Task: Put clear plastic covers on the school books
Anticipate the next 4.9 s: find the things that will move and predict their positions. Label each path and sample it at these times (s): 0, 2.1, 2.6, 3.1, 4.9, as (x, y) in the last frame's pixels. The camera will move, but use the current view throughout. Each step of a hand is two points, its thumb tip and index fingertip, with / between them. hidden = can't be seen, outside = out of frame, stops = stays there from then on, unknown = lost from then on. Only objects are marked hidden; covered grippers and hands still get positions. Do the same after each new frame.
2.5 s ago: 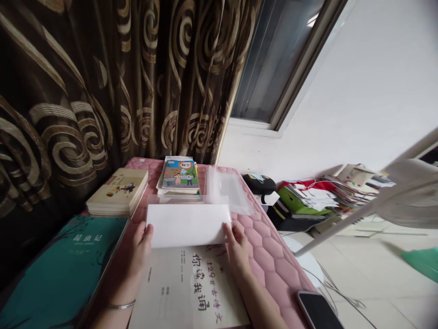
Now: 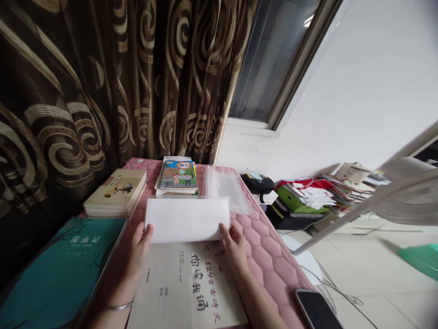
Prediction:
green and cream poetry book with clear plastic cover: (188, 260) (187, 260) (188, 259) (189, 259) (185, 275)

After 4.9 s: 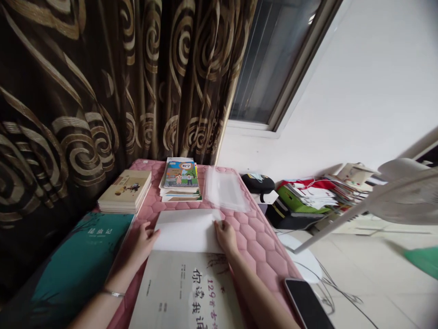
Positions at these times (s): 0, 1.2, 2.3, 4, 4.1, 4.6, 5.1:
right hand: (217, 221)/(216, 226) (213, 222)/(211, 217) (217, 219)/(214, 218) (224, 197)/(227, 197) (206, 205)/(206, 202) (203, 218)/(210, 210) (203, 219)/(210, 210)

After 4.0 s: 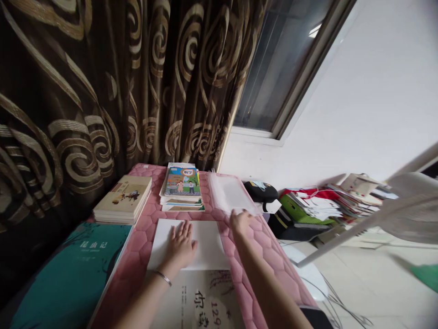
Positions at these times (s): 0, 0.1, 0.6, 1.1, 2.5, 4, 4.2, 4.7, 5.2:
left hand: (194, 240)/(192, 225) (193, 240)/(192, 225) (170, 234)/(168, 220) (196, 238)/(196, 224) (187, 235)/(187, 222) (155, 255)/(156, 242) (156, 255)/(157, 242) (155, 253)/(156, 241) (213, 254)/(213, 243)
right hand: (228, 208)/(231, 208) (209, 217)/(209, 213) (205, 231)/(212, 221) (205, 232)/(212, 221) (205, 232)/(212, 221) (159, 229)/(166, 224) (157, 234)/(166, 227) (168, 249)/(168, 233) (217, 242)/(211, 245)

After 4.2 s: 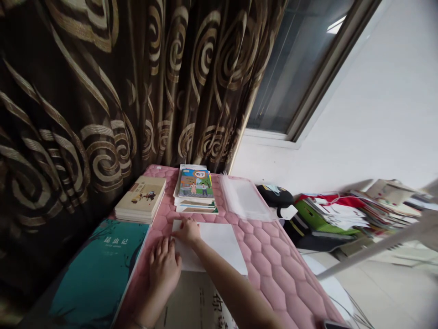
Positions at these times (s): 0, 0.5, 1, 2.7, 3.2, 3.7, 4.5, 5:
green and cream poetry book with clear plastic cover: (198, 280) (200, 278) (202, 278) (204, 282) (202, 280) (207, 277) (215, 278) (231, 280)
left hand: (173, 254)/(173, 241) (172, 252)/(172, 240) (229, 257)/(228, 246) (197, 229)/(201, 222) (197, 224)/(196, 219) (163, 238)/(158, 243) (176, 242)/(174, 242) unknown
right hand: (173, 233)/(181, 227) (184, 248)/(183, 232) (232, 245)/(226, 247) outside unknown

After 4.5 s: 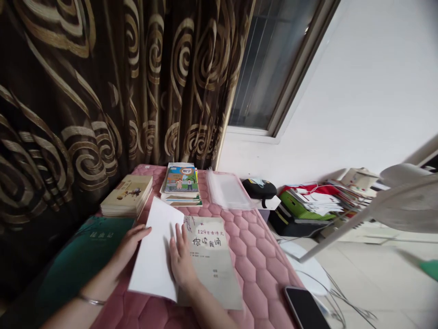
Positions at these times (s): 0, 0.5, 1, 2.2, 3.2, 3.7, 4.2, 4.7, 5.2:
green and cream poetry book with clear plastic cover: (192, 260) (206, 261) (206, 257) (186, 260) (189, 259) (185, 259) stops
right hand: (173, 240)/(177, 226) (187, 237)/(186, 225) (215, 234)/(208, 234) (209, 235)/(208, 245) (209, 240)/(204, 231) (207, 239)/(203, 232) (204, 245)/(200, 236) (196, 279)/(198, 256) (195, 280)/(196, 256)

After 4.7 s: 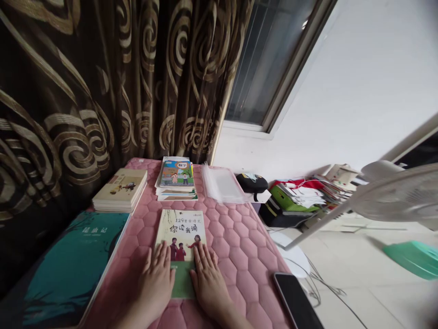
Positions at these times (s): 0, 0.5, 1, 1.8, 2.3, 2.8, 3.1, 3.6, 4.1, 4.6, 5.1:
green and cream poetry book with clear plastic cover: (180, 250) (180, 251) (181, 253) (180, 251) (179, 251) (182, 247) (184, 244) (191, 240) (183, 234) (183, 238) (183, 239)
left hand: (175, 264)/(175, 244) (178, 224)/(177, 212) (178, 225)/(177, 212) (165, 263)/(171, 244) (161, 240)/(158, 235) (166, 237)/(163, 230) (170, 235)/(168, 233) (173, 240)/(170, 238) (145, 227)/(146, 226) (154, 266)/(162, 251) (153, 265)/(160, 252)
right hand: (193, 270)/(194, 248) (191, 271)/(192, 249) (190, 222)/(193, 211) (190, 252)/(187, 238) (206, 257)/(198, 245) (203, 238)/(204, 235) (208, 230)/(204, 239) (202, 227)/(203, 228) (196, 249)/(185, 243) (210, 265)/(204, 253) (218, 265)/(211, 257)

